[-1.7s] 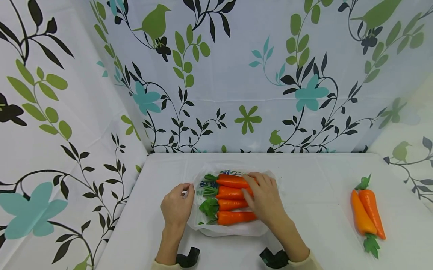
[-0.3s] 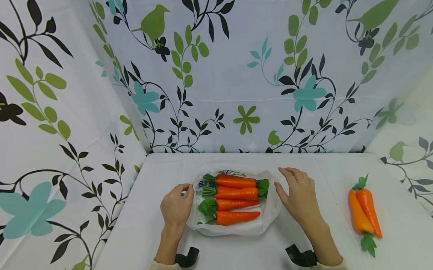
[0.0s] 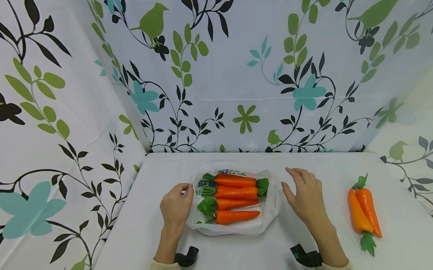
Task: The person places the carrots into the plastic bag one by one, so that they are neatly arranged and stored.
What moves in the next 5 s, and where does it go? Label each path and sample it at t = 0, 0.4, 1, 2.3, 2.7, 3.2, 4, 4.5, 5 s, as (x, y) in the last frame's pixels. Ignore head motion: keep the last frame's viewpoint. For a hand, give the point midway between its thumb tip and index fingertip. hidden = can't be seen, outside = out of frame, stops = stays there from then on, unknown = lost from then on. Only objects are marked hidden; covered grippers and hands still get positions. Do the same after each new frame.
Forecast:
light orange carrot: (360, 215) (360, 215) (360, 215) (360, 215) (360, 215) (357, 210) (353, 211) (350, 210) (347, 206)
right hand: (281, 177) (295, 175) (315, 175) (343, 184) (347, 189) (350, 194) (344, 202) (341, 203) (339, 196)

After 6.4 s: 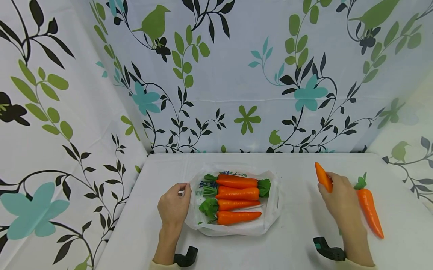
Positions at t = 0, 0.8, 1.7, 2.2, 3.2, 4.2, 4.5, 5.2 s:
light orange carrot: (332, 191) (315, 185) (286, 184) (275, 187) (247, 195) (227, 202) (228, 203) (233, 205)
right hand: (318, 181) (302, 174) (274, 180) (261, 184) (234, 198) (215, 204) (218, 204) (223, 205)

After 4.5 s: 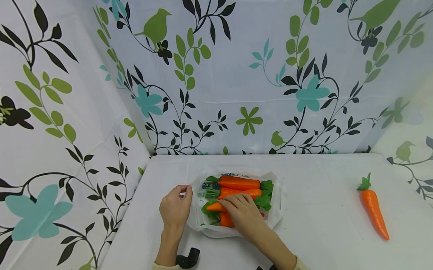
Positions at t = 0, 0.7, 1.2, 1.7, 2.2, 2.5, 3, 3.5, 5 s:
light orange carrot: (230, 205) (235, 206) (237, 207) stops
right hand: (220, 205) (225, 206) (227, 207) (227, 209) (230, 205) (232, 203) (240, 195) (251, 188) (276, 179)

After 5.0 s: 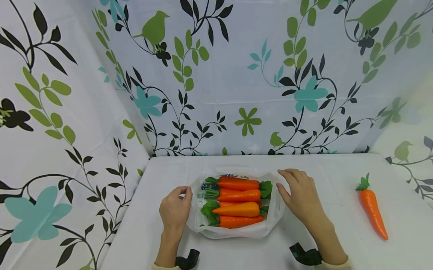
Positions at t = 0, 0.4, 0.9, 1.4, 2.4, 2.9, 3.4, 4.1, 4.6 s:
right hand: (275, 179) (283, 180) (301, 176) (318, 174) (346, 177) (357, 181) (362, 185) (364, 192) (364, 196)

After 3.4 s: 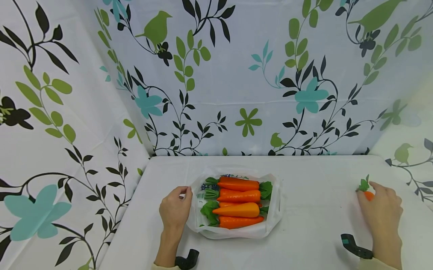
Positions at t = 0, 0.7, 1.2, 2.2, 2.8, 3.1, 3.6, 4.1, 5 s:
dark orange carrot: (371, 209) (371, 209) (372, 209) (368, 206) (362, 202) (358, 200) (351, 197) (344, 194) (333, 190)
right hand: (362, 187) (364, 193) (364, 197) (360, 195) (352, 190) (348, 189) (341, 187) (334, 183) (322, 179)

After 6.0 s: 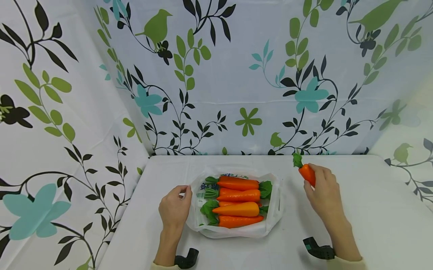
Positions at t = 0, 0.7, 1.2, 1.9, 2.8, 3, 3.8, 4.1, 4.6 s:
dark orange carrot: (317, 185) (301, 184) (289, 184) (276, 187) (245, 191) (242, 194) (240, 197) stops
right hand: (304, 174) (288, 175) (273, 178) (258, 183) (229, 192) (225, 195) (223, 198) stops

